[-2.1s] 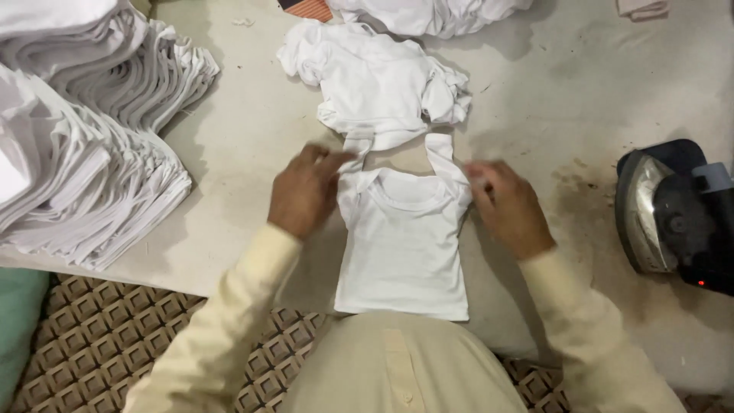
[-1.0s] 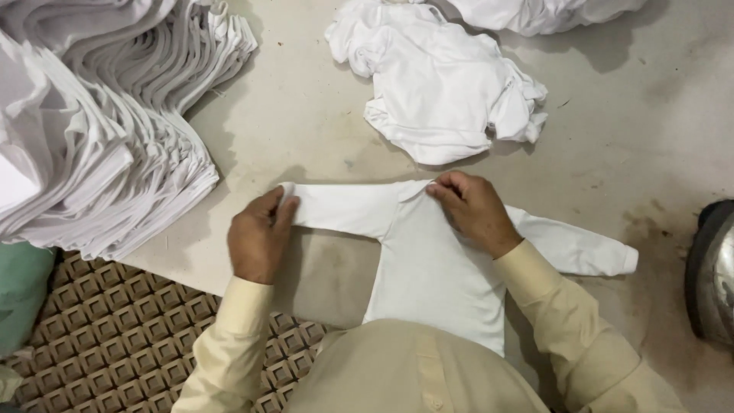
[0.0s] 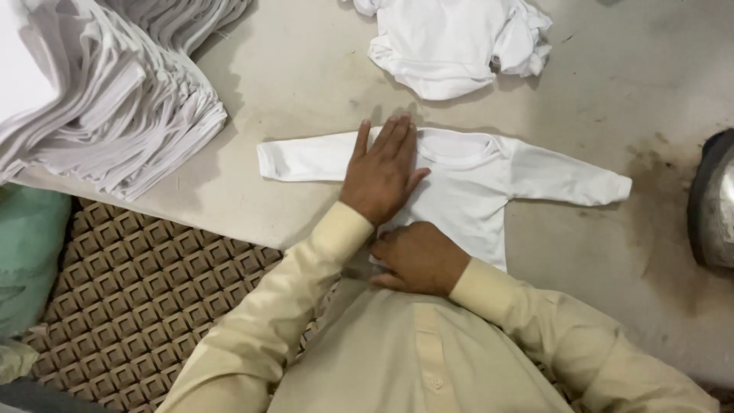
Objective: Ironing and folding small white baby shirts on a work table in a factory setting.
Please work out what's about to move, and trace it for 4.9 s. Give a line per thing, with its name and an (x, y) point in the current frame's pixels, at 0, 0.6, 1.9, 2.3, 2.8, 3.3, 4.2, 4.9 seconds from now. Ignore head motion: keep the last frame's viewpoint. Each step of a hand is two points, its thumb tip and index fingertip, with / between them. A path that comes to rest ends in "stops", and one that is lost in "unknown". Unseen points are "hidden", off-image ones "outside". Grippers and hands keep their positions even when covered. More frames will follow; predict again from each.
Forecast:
left hand: (421, 167)/(410, 129) (436, 173)/(417, 126) (495, 137)/(490, 142) (480, 133)/(458, 144) (481, 126)/(475, 126) (526, 179)/(519, 128) stops
right hand: (376, 273)/(382, 255) (372, 279)/(387, 276) (612, 174)/(624, 158) (630, 179)/(637, 161) (626, 180)/(630, 167) (626, 179)/(628, 163) (568, 184)/(615, 153) (533, 208)/(554, 181)

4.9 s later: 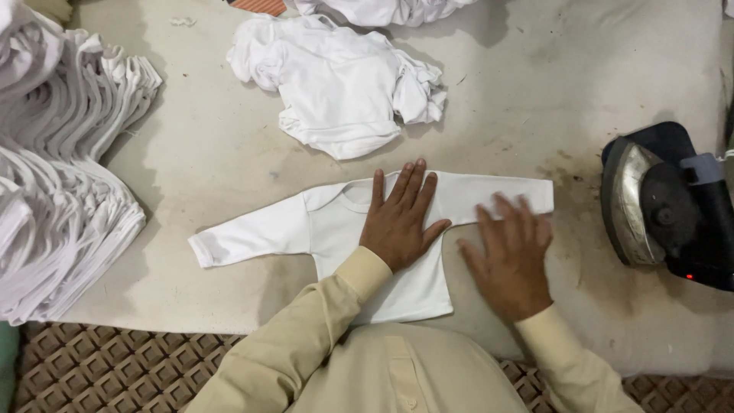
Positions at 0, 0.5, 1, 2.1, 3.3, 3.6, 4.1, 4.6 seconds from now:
white long-sleeved baby shirt: (378, 250) (378, 250) (378, 250) (378, 250) (381, 261) (371, 262) (360, 268) (354, 271)
steam iron: (663, 212) (656, 207) (564, 227) (417, 198) (354, 212) (344, 212) (267, 237) (224, 259)
left hand: (451, 221)/(434, 177) (448, 222)/(432, 175) (447, 223)/(432, 175) outside (225, 249)/(215, 248) (194, 247)/(181, 228) (186, 254)/(170, 233) (141, 264)/(128, 254)
right hand: (461, 247)/(476, 217) (616, 190)/(640, 165) (572, 228)/(568, 193) (397, 171)/(410, 142) (336, 210)/(326, 178) (329, 217)/(315, 185) (237, 252)/(223, 222) (202, 260)/(192, 227)

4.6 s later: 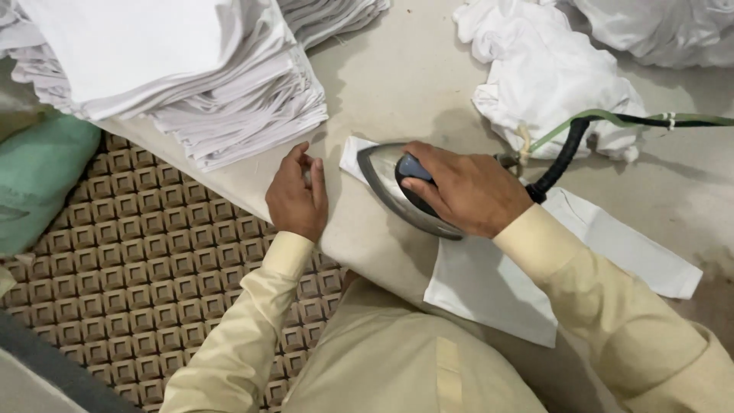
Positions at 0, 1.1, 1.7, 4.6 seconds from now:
white long-sleeved baby shirt: (493, 264) (493, 264) (493, 264) outside
steam iron: (424, 189) (495, 188) (556, 331) hidden
left hand: (313, 160)/(303, 145) (352, 169)/(315, 145) (352, 172)/(336, 153) outside
right hand: (406, 181)/(401, 148) (493, 138)/(519, 140) (546, 319)/(563, 286) outside

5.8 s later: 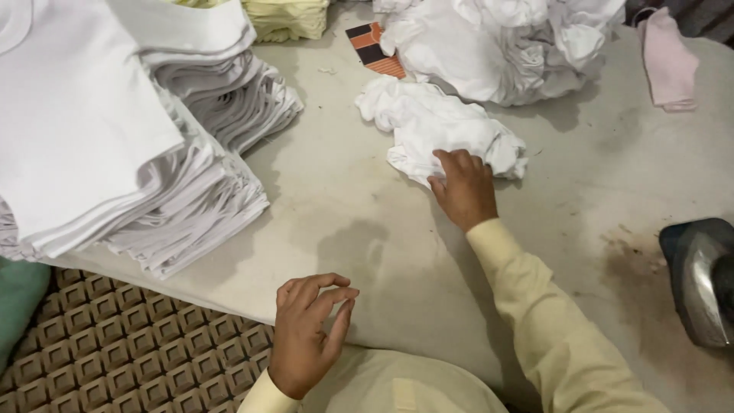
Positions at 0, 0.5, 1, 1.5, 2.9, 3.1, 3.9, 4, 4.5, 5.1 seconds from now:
white long-sleeved baby shirt: (442, 143) (434, 251) (469, 234) (456, 256) (572, 193) (485, 294) (454, 291) stops
left hand: (347, 303)/(356, 294) (457, 287)/(468, 292) (448, 294)/(445, 271) (401, 297)/(401, 285) (457, 202)/(495, 180) (410, 263)/(427, 278) (403, 338)/(409, 332) (401, 346)/(405, 343) (346, 212)/(336, 220) (339, 238)/(326, 243)
right hand: (433, 181)/(437, 155) (468, 211)/(464, 217) (505, 356)/(496, 349) (518, 308)/(521, 304) (731, 225)/(718, 196) (611, 296)/(603, 329) (518, 367)/(503, 355) (507, 375)/(498, 365) (577, 251)/(577, 231) (556, 248)/(569, 225)

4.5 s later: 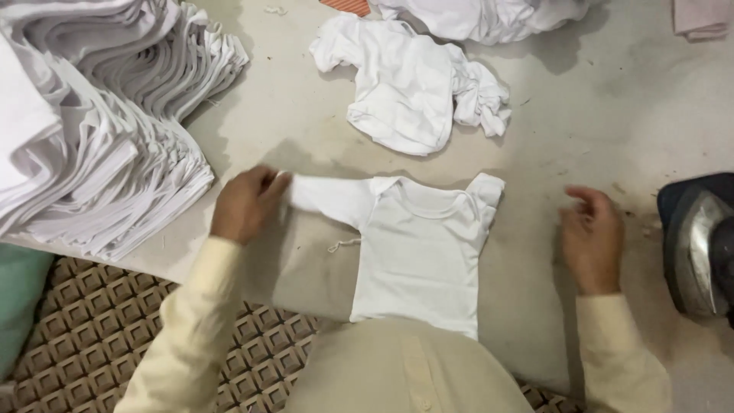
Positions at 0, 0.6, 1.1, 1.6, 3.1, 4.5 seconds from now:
left hand: (297, 175)/(291, 183) (294, 204)/(282, 209) (292, 208)/(289, 205) (293, 207)/(287, 199) (403, 257)/(386, 208) (453, 197)/(452, 197)
right hand: (557, 209)/(560, 186) (534, 207)/(550, 180) (496, 220)/(491, 207) (399, 184)/(402, 184) (365, 333)/(373, 322) (560, 226)/(578, 215)

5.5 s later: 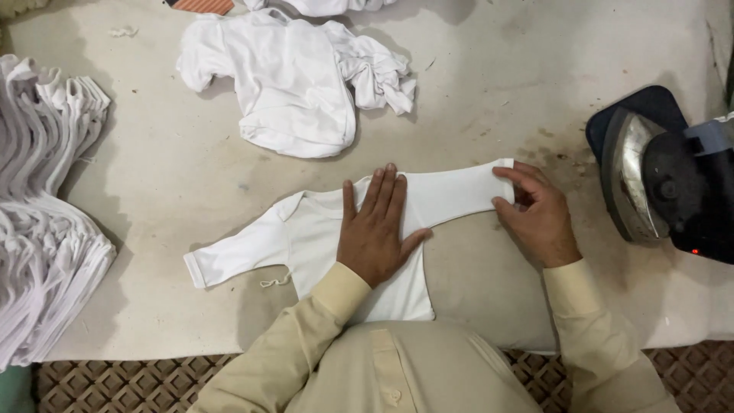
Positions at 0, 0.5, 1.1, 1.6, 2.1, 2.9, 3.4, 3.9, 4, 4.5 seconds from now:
steam iron: (665, 186) (665, 186) (632, 185) (423, 215) (371, 219) (262, 245) (223, 283) (299, 245) (292, 244) (347, 330)
white long-sleeved baby shirt: (358, 247) (354, 254) (354, 254) (354, 254) (349, 269) (330, 289) (275, 344) stops
left hand: (426, 224)/(402, 179) (428, 225)/(404, 177) (424, 227)/(398, 176) (230, 251)/(197, 236) (189, 276)/(176, 260) (174, 292)/(157, 271) (130, 300)/(109, 297) (173, 285)/(133, 282) stops
right hand: (497, 199)/(496, 170) (455, 208)/(487, 169) (629, 171)/(642, 141) (395, 209)/(388, 183) (344, 236)/(327, 209) (214, 286)/(195, 259) (157, 308)/(155, 281) (247, 224)/(263, 200) (238, 229)/(251, 206) (299, 358)/(300, 318)

